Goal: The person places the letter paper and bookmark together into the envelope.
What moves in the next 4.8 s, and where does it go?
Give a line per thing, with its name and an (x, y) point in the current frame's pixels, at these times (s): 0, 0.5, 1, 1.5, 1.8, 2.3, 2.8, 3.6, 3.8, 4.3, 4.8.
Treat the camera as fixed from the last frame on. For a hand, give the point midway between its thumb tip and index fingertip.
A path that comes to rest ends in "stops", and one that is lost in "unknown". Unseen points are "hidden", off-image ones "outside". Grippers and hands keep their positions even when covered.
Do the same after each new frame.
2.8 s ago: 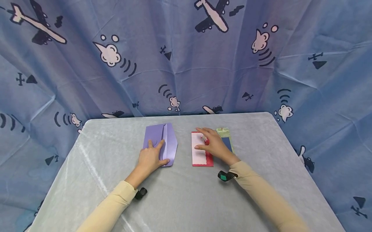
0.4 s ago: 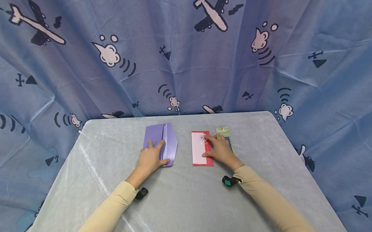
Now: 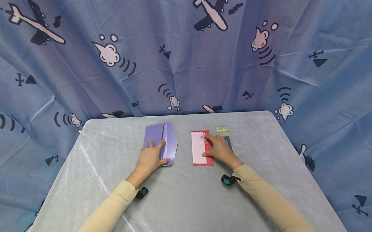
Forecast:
red and pink letter paper with flower: (202, 148) (202, 148) (202, 148) (201, 147) (201, 147) (198, 145) (196, 144) (186, 140) (184, 140) (181, 139) (178, 139)
right hand: (209, 145) (209, 145) (209, 144) (210, 143) (209, 142) (208, 139) (206, 136) (197, 134) (195, 133) (191, 133) (189, 133)

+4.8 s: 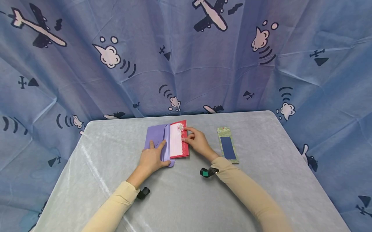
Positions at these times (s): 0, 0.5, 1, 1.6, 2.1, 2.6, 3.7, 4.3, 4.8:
red and pink letter paper with flower: (179, 140) (177, 140) (175, 140) (173, 141) (172, 141) stops
right hand: (189, 133) (187, 134) (185, 135) (184, 135) (182, 136) (181, 136) stops

